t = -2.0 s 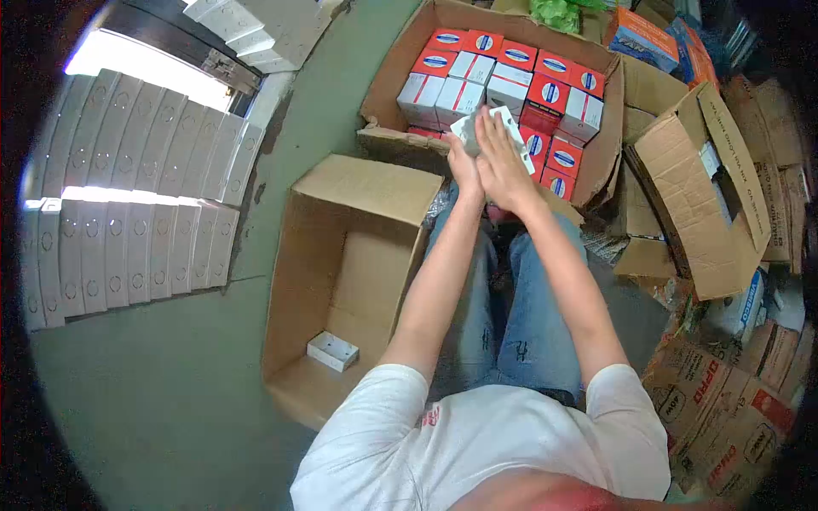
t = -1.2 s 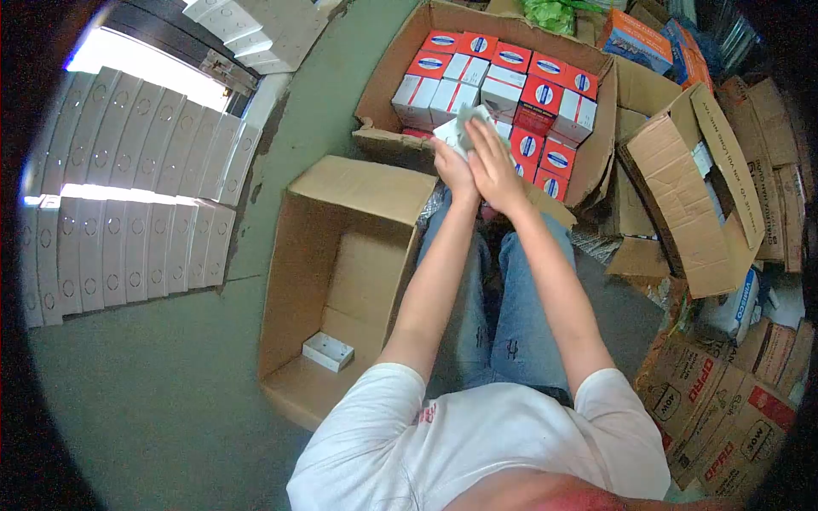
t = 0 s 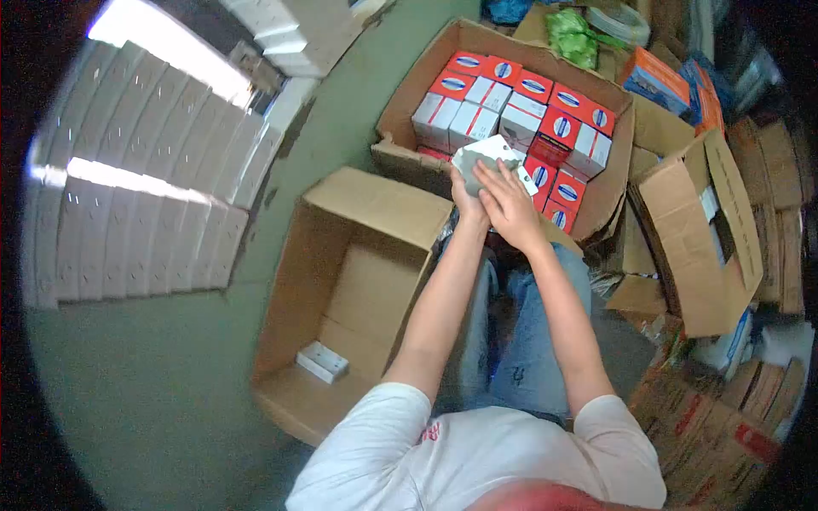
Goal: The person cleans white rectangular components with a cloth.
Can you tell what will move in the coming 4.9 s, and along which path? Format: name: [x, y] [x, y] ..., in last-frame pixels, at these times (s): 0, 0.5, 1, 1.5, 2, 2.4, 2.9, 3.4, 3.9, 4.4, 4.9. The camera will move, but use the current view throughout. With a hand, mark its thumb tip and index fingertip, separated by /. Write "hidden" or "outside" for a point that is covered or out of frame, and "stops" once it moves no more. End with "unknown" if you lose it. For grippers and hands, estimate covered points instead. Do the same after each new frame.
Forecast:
white rectangular plastic box: [495, 166] [491, 172] [496, 172] [470, 157] [495, 166] [476, 158] [514, 162] [514, 157] [517, 161] [508, 164] [501, 157]
gray cleaning cloth: [478, 172] [473, 166] [519, 149] [504, 166] [534, 165] [502, 172] [529, 203] [538, 195] [526, 165] [516, 184] [510, 168]
left hand: [451, 164]/[480, 152] [450, 167]/[475, 153] [455, 153]/[483, 149] [426, 163]/[448, 149] [441, 165]/[460, 153] [441, 156]/[472, 146] [509, 165]/[506, 159] [496, 152]/[484, 154] [508, 163]/[490, 158] [497, 156]/[482, 153] [486, 154]/[474, 153]
right hand: [485, 194]/[480, 169] [480, 196]/[475, 168] [516, 159]/[527, 148] [506, 174]/[496, 176] [536, 169]/[522, 166] [501, 176]/[495, 173] [538, 165]/[530, 167] [544, 163]/[541, 167] [523, 174]/[532, 172] [522, 178]/[515, 172] [508, 179]/[512, 170]

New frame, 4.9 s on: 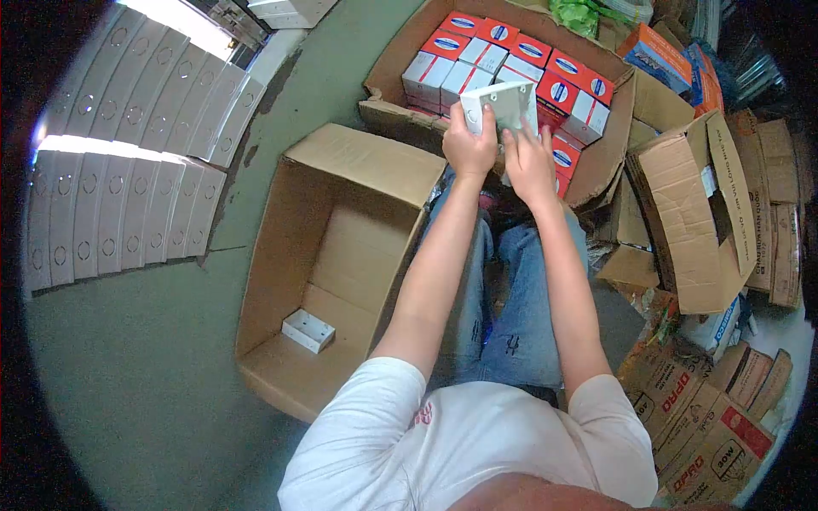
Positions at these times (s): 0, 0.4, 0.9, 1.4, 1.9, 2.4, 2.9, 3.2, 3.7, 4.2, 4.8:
white rectangular plastic box: [501, 112] [520, 130] [524, 130] [531, 132] [554, 138] [498, 107] [518, 118] [526, 123] [526, 120] [538, 127] [537, 128]
gray cleaning cloth: [510, 124] [510, 163] [509, 150] [531, 155] [547, 137] [515, 142] [506, 147] [521, 170] [538, 138] [521, 154] [520, 153]
left hand: [485, 108]/[472, 107] [507, 112]/[494, 113] [500, 109]/[494, 113] [526, 128]/[506, 119] [515, 120]/[532, 135] [480, 99]/[483, 102] [500, 105]/[501, 110] [501, 106]/[510, 113] [499, 105]/[510, 110] [515, 114]/[521, 114] [511, 115]/[510, 117]
right hand: [508, 135]/[512, 127] [514, 133]/[505, 134] [528, 129]/[514, 127] [546, 126]/[528, 125] [528, 139]/[532, 136] [504, 151]/[518, 132] [501, 157]/[506, 158] [516, 137]/[513, 160] [556, 125]/[546, 133] [540, 126]/[522, 135] [531, 127]/[513, 134]

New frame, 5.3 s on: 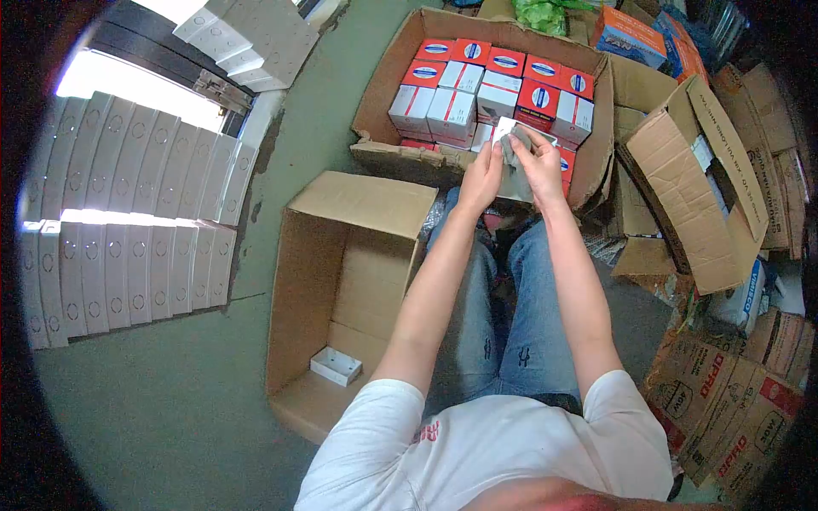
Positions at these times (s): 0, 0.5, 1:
left hand: [497, 146]/[499, 149] [473, 135]/[492, 134] [487, 139]/[493, 142]
right hand: [511, 139]/[510, 129] [502, 153]/[515, 132] [491, 161]/[495, 152]

